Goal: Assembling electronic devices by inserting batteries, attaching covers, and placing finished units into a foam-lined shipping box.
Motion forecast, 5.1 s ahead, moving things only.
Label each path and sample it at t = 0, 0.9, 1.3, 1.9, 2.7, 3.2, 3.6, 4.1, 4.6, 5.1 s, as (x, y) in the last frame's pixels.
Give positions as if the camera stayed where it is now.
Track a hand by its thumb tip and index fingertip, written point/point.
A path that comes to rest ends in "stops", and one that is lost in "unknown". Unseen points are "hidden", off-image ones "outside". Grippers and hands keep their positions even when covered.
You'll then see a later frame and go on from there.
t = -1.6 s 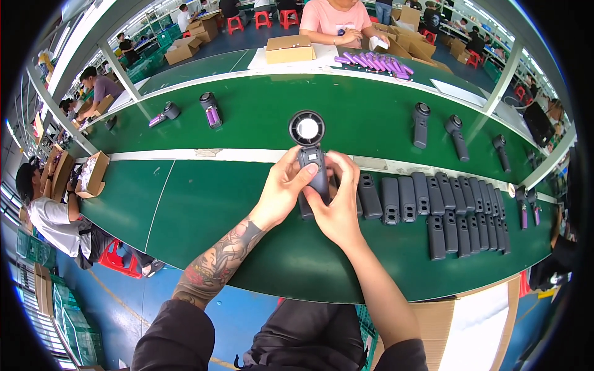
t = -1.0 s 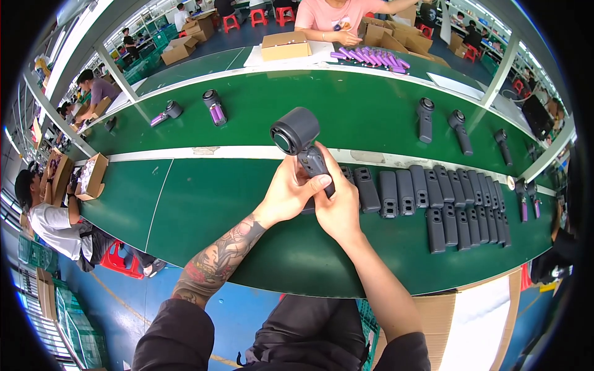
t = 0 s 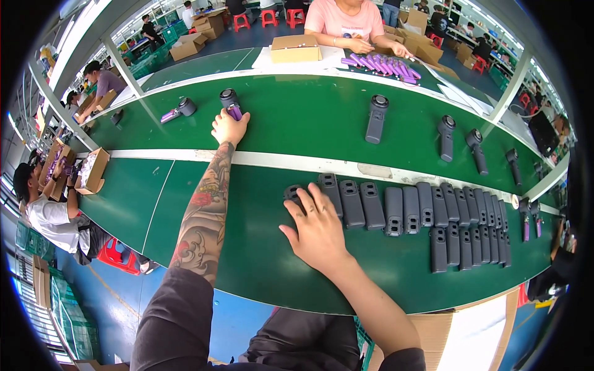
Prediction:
handheld fan with purple battery: (231, 105) (263, 179) (244, 176) (275, 170) (273, 177) (295, 169) (320, 109) (362, 121) stops
dark gray handle cover: (297, 198) (320, 207) (300, 191) (297, 190) (297, 191) (305, 187) (320, 124) (363, 130) stops
handheld fan with purple battery: (179, 110) (179, 110) (179, 110) (179, 110) (179, 110) (179, 110) (179, 110) (179, 110) (240, 92) (290, 154)
dark gray handle cover: (330, 193) (330, 193) (330, 193) (330, 193) (330, 193) (330, 193) (315, 185) (274, 198) (277, 197) (302, 199)
left hand: (243, 117)/(224, 112) (270, 157)/(287, 155) (291, 168)/(307, 156) (310, 186)/(316, 161) (310, 185)/(308, 158) (300, 176)/(309, 165) (299, 114)/(301, 106) (242, 104)/(231, 94) (263, 107)/(246, 100) (233, 124)/(248, 125)
right hand: (291, 222)/(293, 201) (326, 206)/(321, 176) (313, 201)/(317, 168) (306, 205)/(321, 163) (317, 199)/(322, 169) (305, 202)/(315, 185) (312, 207)/(313, 188) (275, 215)/(274, 194) (280, 211)/(278, 192) (304, 212)/(307, 190)

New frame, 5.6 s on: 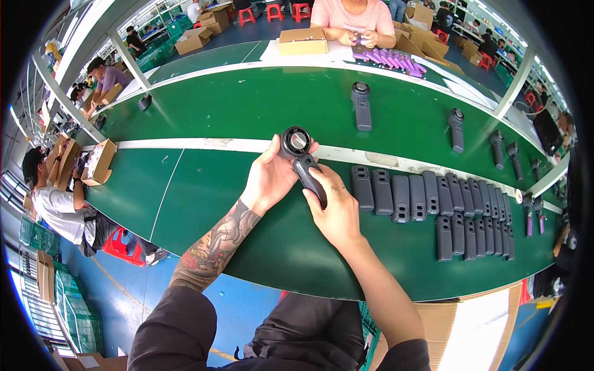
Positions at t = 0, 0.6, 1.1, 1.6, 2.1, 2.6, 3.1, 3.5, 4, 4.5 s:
handheld fan with purple battery: (302, 160) (308, 162) (313, 165) (309, 159) (331, 156) (337, 152) (423, 118) stops
dark gray handle cover: (311, 181) (318, 182) (321, 181) (323, 176) (337, 177) (341, 167) (425, 124) stops
white foam sheets: (478, 332) (478, 332) (478, 332) (478, 332) (478, 332) (478, 332) (478, 332) (478, 332) (463, 326) (467, 331)
left hand: (280, 136)/(299, 131) (306, 168)/(302, 128) (310, 173)/(311, 135) (331, 192)/(329, 159) (305, 154)/(316, 154) (304, 162)/(317, 166) (305, 157)/(315, 162) (296, 147)/(303, 153) (286, 143)/(293, 150) (300, 139)/(305, 146)
right hand: (310, 193)/(315, 172) (317, 194)/(321, 173) (317, 194)/(329, 166) (321, 193)/(326, 156) (336, 180)/(323, 164) (344, 161)/(329, 167) (415, 217)/(409, 202) outside outside outside

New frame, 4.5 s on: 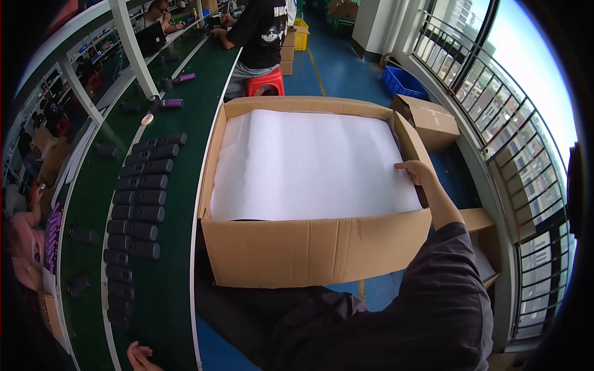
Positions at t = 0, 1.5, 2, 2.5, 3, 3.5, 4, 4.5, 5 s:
white foam sheets: (314, 167) (326, 157) (329, 149) (339, 137) (390, 139) (454, 171) (512, 243) (535, 245) (503, 239)
left hand: (133, 348)/(139, 342) (231, 180)/(226, 170) (220, 168)/(220, 160) (216, 135)/(213, 126) (235, 132)/(238, 132) (311, 140)/(310, 137) (372, 220)/(381, 197) (344, 229)/(363, 201) (346, 230)/(365, 202)
right hand: (400, 166)/(401, 168) (421, 148)/(418, 139) (423, 161)/(417, 155) (439, 168)/(434, 163) (474, 198)/(471, 193) (502, 260)/(503, 253) (522, 280)/(522, 277) (535, 268)/(534, 268) (480, 278)/(479, 282)

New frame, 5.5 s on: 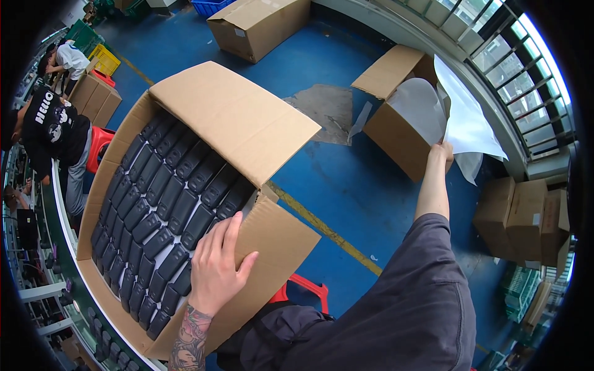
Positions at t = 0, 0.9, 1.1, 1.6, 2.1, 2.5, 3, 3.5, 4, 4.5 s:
white foam sheets: (452, 116) (412, 111) (431, 102) (424, 109) (424, 109) (424, 109) hidden hidden hidden hidden
right hand: (449, 144)/(448, 149) (401, 142)/(400, 140) (429, 135)/(426, 135) (392, 159)/(389, 152) (348, 197)/(342, 193) (355, 91)/(344, 84) (160, 330)/(161, 340) outside outside outside

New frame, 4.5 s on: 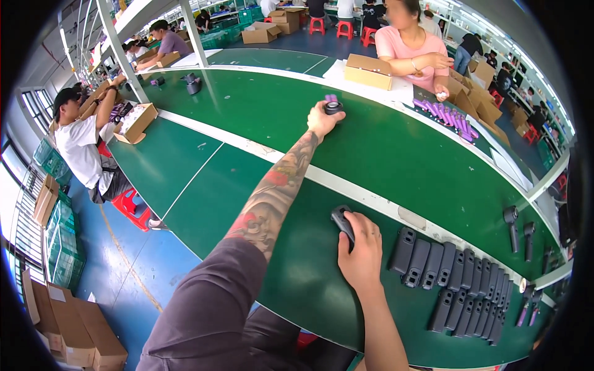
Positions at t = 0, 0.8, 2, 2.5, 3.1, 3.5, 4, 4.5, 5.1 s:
handheld fan with purple battery: (332, 106) (349, 202) (387, 216) (386, 213) (384, 204) (381, 210) (398, 216) (389, 199) (452, 166)
dark gray handle cover: (345, 224) (356, 210) (389, 231) (391, 229) (388, 222) (387, 228) (397, 237) (387, 214) (451, 173)
left hand: (339, 115)/(323, 106) (331, 165)/(353, 166) (384, 228)/(395, 207) (390, 232)/(395, 209) (391, 228)/(389, 208) (389, 229)/(387, 213) (388, 225)/(390, 224) (361, 199)/(372, 204) (338, 154)/(346, 158)
right hand: (345, 237)/(349, 215) (353, 220)/(364, 200) (376, 240)/(388, 219) (381, 237)/(393, 210) (381, 232)/(393, 205) (383, 236)/(391, 209) (393, 239)/(395, 224) (395, 216)/(380, 212) (340, 180)/(339, 177)

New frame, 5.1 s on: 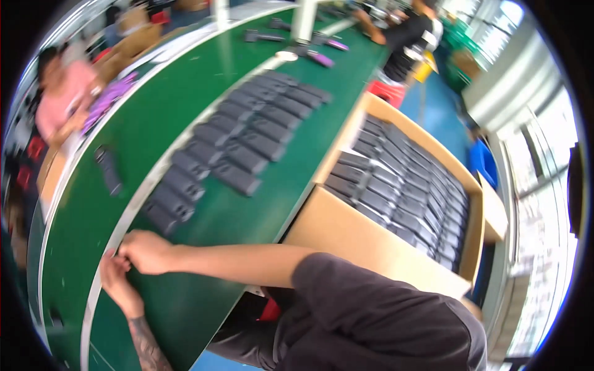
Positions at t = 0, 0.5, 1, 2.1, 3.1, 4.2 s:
handheld fan with purple battery: (56, 318) (56, 318) (56, 318) (56, 318) (56, 318) (77, 303)
dark gray handle cover: (160, 218) (160, 218) (160, 218) (160, 218) (129, 282) (120, 287)
left hand: (109, 260)/(114, 249) (83, 228)/(88, 218) (69, 228)/(75, 219) (95, 260)/(100, 251) (75, 309)/(73, 329) (68, 303)/(68, 291)
right hand: (134, 264)/(131, 265) (114, 248)/(112, 239) (118, 245)/(118, 241) (177, 268)/(161, 256) (152, 274)/(132, 269) (144, 281)/(129, 273)

